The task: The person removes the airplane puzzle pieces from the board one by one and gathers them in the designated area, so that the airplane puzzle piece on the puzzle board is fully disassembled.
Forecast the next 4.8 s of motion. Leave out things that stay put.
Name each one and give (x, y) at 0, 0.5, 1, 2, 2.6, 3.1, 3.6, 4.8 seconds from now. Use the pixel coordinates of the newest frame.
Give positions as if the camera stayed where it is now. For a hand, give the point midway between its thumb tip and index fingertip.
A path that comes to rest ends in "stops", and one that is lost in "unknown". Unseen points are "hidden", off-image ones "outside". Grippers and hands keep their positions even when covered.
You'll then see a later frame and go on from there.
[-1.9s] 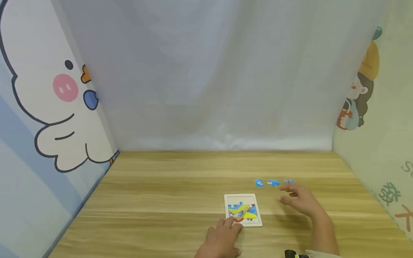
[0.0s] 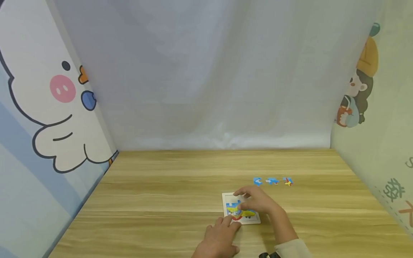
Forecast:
blue puzzle piece with yellow wing: (231, 207) (231, 207) (231, 207) (232, 205) (247, 202) (262, 198) (266, 195) (262, 192)
left hand: (236, 231) (235, 230) (235, 231) (235, 231) (237, 231) (238, 231) (239, 229) (246, 229)
right hand: (231, 197) (230, 203) (229, 205) (232, 198) (245, 194) (259, 190) (264, 187) (259, 187)

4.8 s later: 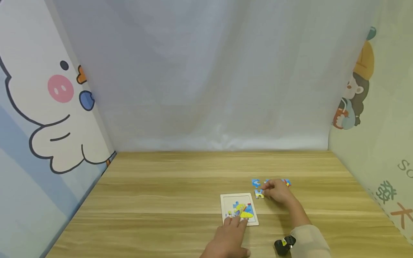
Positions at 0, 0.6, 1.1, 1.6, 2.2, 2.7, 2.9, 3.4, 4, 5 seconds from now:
yellow and blue fuselage puzzle piece: (239, 208) (239, 208) (239, 208) (239, 208) (239, 208) (239, 208) (239, 207) (238, 207) (238, 205) (245, 202)
right hand: (257, 188) (257, 188) (257, 189) (250, 189) (237, 195) (234, 201) (234, 202) (234, 202) (235, 200) (241, 194)

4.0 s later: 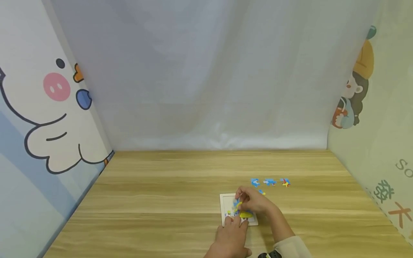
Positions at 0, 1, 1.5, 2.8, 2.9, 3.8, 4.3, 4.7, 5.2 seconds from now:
yellow and blue fuselage puzzle piece: (237, 205) (245, 202) (261, 200) (275, 193) stops
right hand: (234, 200) (240, 193) (255, 190) (269, 183) (268, 184) (267, 184) (267, 185) (265, 186) (258, 191)

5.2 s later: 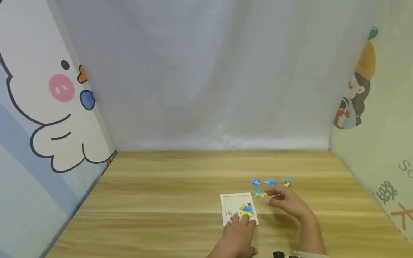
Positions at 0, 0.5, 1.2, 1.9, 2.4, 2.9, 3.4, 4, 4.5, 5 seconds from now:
blue puzzle piece with red and yellow tabs: (248, 208) (248, 208) (248, 208) (248, 207) (248, 208) (247, 199) (250, 198) (262, 197) (277, 196) (288, 195)
right hand: (259, 192) (251, 196) (245, 202) (246, 203) (246, 201) (245, 194) (248, 193) (259, 192) (271, 191) (283, 190)

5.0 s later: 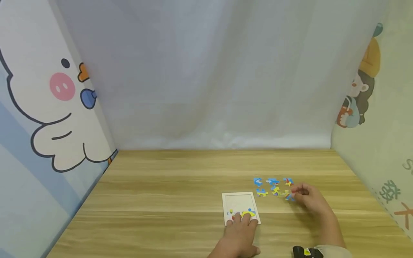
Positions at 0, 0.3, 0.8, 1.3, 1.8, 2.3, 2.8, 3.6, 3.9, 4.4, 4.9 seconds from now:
right hand: (284, 189) (285, 187) (287, 186) (286, 186) (284, 185) (273, 187) (255, 191) (237, 196) (232, 200) (230, 206) (230, 207)

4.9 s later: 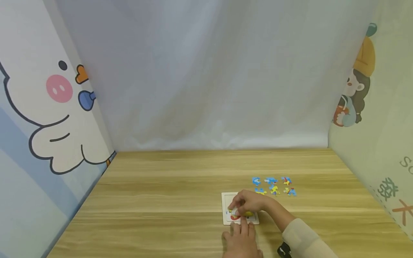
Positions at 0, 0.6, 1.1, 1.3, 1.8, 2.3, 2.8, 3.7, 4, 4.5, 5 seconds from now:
white puzzle piece with red airplane nose: (232, 214) (232, 214) (233, 214) (232, 214) (232, 214) (232, 213) (232, 213) (241, 212) (246, 210) (254, 209) (268, 206)
right hand: (229, 208) (230, 207) (230, 206) (230, 205) (230, 205) (229, 205) (228, 205) (237, 203) (240, 199) (249, 198) (261, 197)

